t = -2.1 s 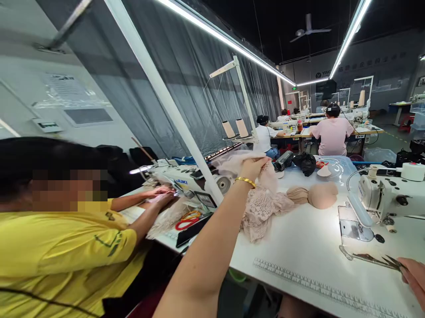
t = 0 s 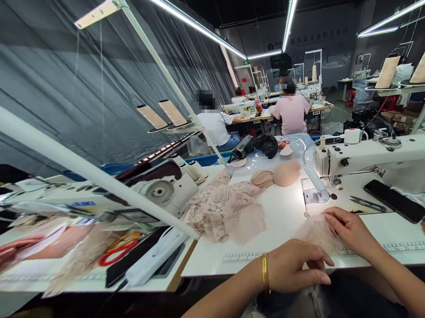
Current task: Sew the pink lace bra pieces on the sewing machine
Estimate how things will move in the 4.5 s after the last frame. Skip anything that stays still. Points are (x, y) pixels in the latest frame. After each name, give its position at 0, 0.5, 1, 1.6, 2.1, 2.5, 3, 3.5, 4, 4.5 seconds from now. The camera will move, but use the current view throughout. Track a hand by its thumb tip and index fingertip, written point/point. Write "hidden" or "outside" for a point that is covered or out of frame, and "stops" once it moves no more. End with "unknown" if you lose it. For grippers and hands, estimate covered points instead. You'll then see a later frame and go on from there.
pink lace bra piece: (319, 235) (310, 237) (304, 234) (308, 231) (303, 242) (305, 231) (293, 195) (288, 197) stops
beige foam bra cup: hidden hidden (266, 179) (257, 168) (306, 227) (310, 215) (308, 195) (314, 200) stops
left hand: (326, 264)/(328, 262) (316, 218)/(304, 218) (270, 177)/(268, 172) (259, 165)/(259, 165) (307, 217)/(307, 214) (306, 214)/(297, 211) (310, 218)/(307, 220) (316, 213)/(311, 214) stops
right hand: (326, 215)/(322, 220) (324, 226)/(321, 221) (326, 210)/(325, 220) (326, 207)/(321, 214) (320, 217)/(320, 221) (325, 211)/(319, 211) (327, 210)/(315, 213) (334, 210)/(321, 215) (327, 203)/(320, 202) (335, 196)/(332, 203)

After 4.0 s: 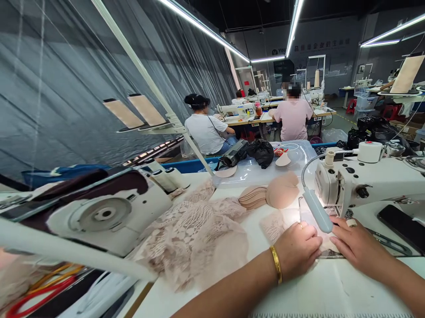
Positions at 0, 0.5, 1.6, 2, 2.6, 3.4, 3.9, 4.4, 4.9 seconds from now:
pink lace bra piece: (282, 223) (282, 225) (283, 225) (281, 221) (284, 217) (279, 216) (300, 281) (309, 288) (315, 284)
beige foam bra cup: (317, 229) (318, 231) (316, 228) (320, 229) (319, 231) (307, 219) (305, 284) (314, 291) (321, 286)
left hand: (320, 252)/(315, 250) (321, 252)/(316, 249) (322, 251)/(319, 249) (320, 241)/(317, 241) (319, 236)/(319, 236) (302, 229)/(314, 224) (283, 284)/(290, 273) (290, 277)/(294, 262) (297, 282)/(299, 260)
right hand: (334, 236)/(325, 233) (344, 227)/(340, 236) (340, 247)/(324, 244) (335, 238)/(325, 239) (335, 238)/(324, 238) (331, 239)/(324, 239) (315, 295)/(314, 258) (337, 301)/(337, 257) (336, 292)/(339, 249)

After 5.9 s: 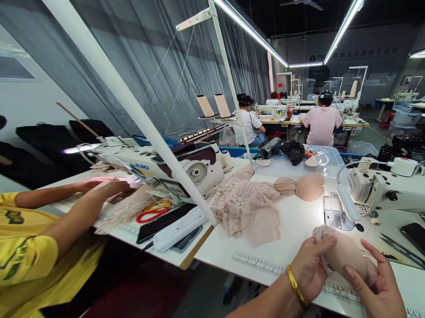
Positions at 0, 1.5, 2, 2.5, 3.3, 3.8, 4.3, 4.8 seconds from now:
pink lace bra piece: (342, 253) (343, 259) (343, 258) (341, 249) (340, 240) (345, 237) (344, 232) (336, 222)
beige foam bra cup: (345, 254) (340, 235) (339, 234) (338, 228) (337, 220) (335, 214) (332, 212) (332, 210)
left hand: (337, 238)/(341, 236) (330, 255)/(323, 249) (330, 252)/(325, 248) (327, 242)/(324, 242) (322, 227)/(324, 235) (331, 223)/(329, 231) (337, 226)/(336, 229) (335, 250)/(340, 241)
right hand: (350, 262)/(361, 240) (355, 234)/(343, 235) (358, 233)/(344, 232) unknown

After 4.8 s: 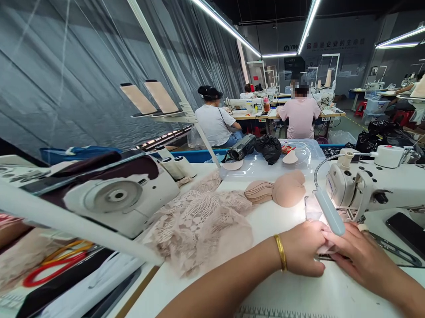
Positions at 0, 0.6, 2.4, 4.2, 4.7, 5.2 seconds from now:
dark metal thread snips: (392, 248) (392, 248) (392, 248) (336, 260) (394, 251) (394, 251)
pink lace bra piece: (322, 230) (327, 231) (323, 221) (307, 199) stops
pink lace bra piece: (233, 242) (233, 242) (233, 242) (293, 288) (285, 290) (290, 290)
beige foam bra cup: (316, 216) (318, 218) (317, 215) (316, 200) stops
left hand: (324, 266)/(328, 253) (315, 244)/(321, 243) (325, 249)/(324, 252) outside (282, 234)/(285, 220) (283, 199)/(286, 191)
right hand: (339, 248)/(324, 235) (348, 240)/(331, 238) (349, 244)/(337, 245) (340, 262)/(329, 255) (305, 254)/(305, 265) (307, 244)/(308, 252)

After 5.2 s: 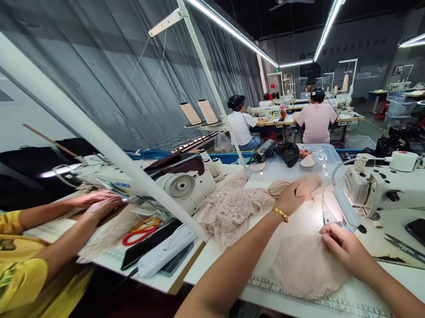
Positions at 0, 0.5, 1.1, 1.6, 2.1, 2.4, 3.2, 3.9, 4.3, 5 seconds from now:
pink lace bra piece: (309, 266) (324, 271) (312, 224) (311, 217) (311, 216) (310, 216) (311, 214) (310, 213) (309, 212) (308, 209)
beige foam bra cup: (308, 185) (309, 256) (316, 227) (331, 223) (335, 226) (335, 226) (337, 226) (338, 223) (339, 225) (330, 215)
left hand: (301, 196)/(304, 189) (305, 280)/(315, 271) (303, 227)/(304, 230) (330, 236)/(327, 240) (335, 234)/(334, 239) (340, 238)/(335, 240) (340, 234)/(336, 235) (344, 255)/(338, 247) (335, 229)/(334, 233) (330, 223)/(333, 222)
right hand: (324, 235)/(324, 243) (323, 234)/(319, 232) (342, 248)/(332, 244) (358, 241)/(341, 237) (357, 240)/(345, 238) (357, 240)/(346, 241) (358, 240)/(343, 235) (359, 236)/(346, 231) (359, 241)/(343, 238) (358, 237)/(350, 240)

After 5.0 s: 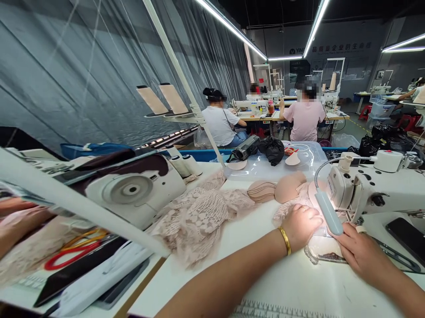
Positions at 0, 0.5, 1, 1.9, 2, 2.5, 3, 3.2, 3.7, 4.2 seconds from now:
pink lace bra piece: (292, 213) (291, 234) (301, 286) (308, 265) (309, 265) (317, 264) (346, 303) (341, 286) (346, 276) (347, 276)
beige foam bra cup: (315, 219) (299, 238) (309, 288) (315, 268) (316, 267) (323, 266) (335, 273) (333, 252) (334, 248) (335, 249)
left hand: (314, 228)/(318, 227) (321, 314)/(324, 302) (300, 281)/(306, 255) (297, 252)/(301, 249) (298, 253)/(302, 249) (316, 253)/(321, 248) outside (321, 289)/(323, 298) (331, 275)/(340, 287) (333, 275)/(338, 283)
right hand: (343, 241)/(335, 245) (315, 248)/(314, 229) unknown

